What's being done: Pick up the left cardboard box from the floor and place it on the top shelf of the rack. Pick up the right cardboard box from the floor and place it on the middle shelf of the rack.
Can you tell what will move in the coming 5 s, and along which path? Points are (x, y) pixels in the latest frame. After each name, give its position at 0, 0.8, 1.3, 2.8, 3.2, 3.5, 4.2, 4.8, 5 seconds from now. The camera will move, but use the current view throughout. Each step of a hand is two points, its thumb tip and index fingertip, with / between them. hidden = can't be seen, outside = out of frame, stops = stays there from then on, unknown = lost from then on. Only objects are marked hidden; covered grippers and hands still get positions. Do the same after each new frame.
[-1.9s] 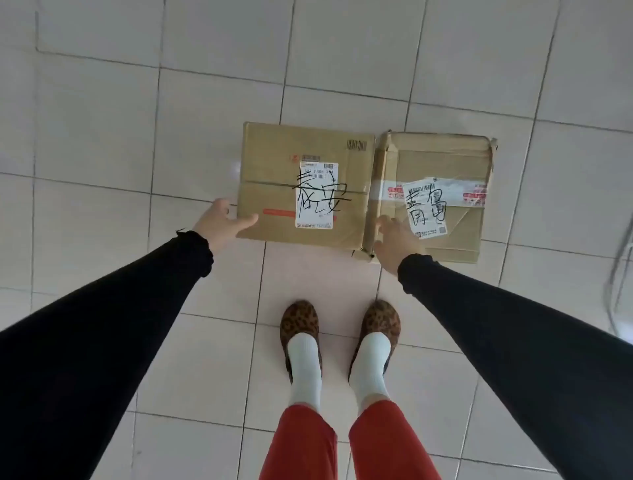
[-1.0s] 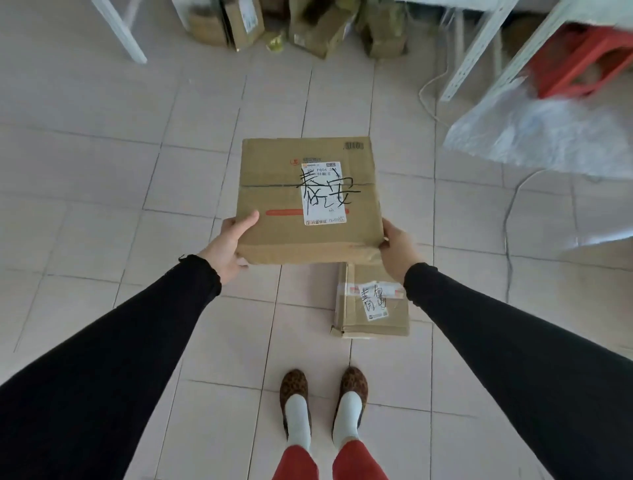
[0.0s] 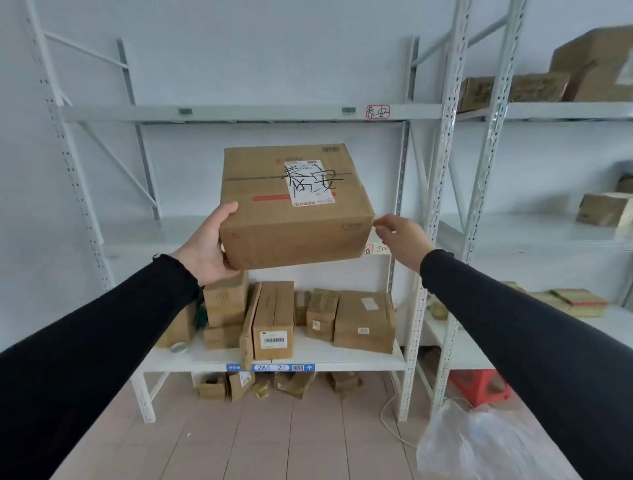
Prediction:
brown cardboard box marked 泰安: (294, 204) (263, 113) (296, 73) (353, 83) stops
left hand: (241, 204)/(250, 216) (221, 105)/(233, 121) (260, 67)/(269, 80) (328, 86)/(319, 78) (327, 96)/(319, 77) (324, 97)/(315, 77) (302, 125)/(303, 110) (275, 250)/(276, 234) (270, 302)/(271, 283)
right hand: (381, 227)/(374, 225) (341, 146)/(340, 147) (362, 110)/(361, 110) (386, 91)/(390, 93) (382, 96)/(388, 100) (383, 99)/(387, 100) (364, 133)/(366, 124) (324, 254)/(327, 242) (323, 302)/(325, 291)

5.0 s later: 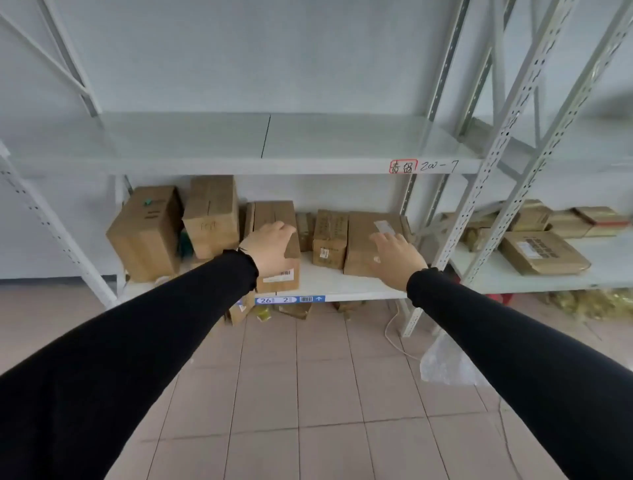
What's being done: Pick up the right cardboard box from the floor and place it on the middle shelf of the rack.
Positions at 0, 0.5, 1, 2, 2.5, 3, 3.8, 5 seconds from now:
flat cardboard box with red-and-white tape: hidden outside outside outside outside (444, 401) (431, 209) (391, 133)
left hand: (295, 260)/(292, 228) outside/(282, 446) outside outside outside outside/(383, 459) (421, 236)/(393, 235) (372, 132)/(352, 139)
right hand: (375, 259)/(374, 240) outside/(386, 465) outside outside outside outside/(558, 464) (577, 254)/(557, 240) (447, 152)/(444, 149)

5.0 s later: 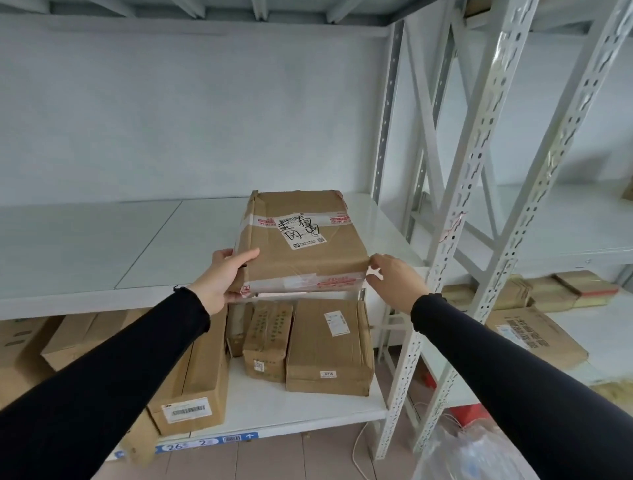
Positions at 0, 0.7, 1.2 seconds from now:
flat cardboard box with red-and-white tape: (301, 240) (302, 219) (303, 216)
left hand: (261, 252)/(243, 255) (265, 224)/(265, 235) (279, 230)/(265, 223)
right hand: (372, 272)/(370, 264) (359, 240)/(355, 236) (341, 244)/(351, 233)

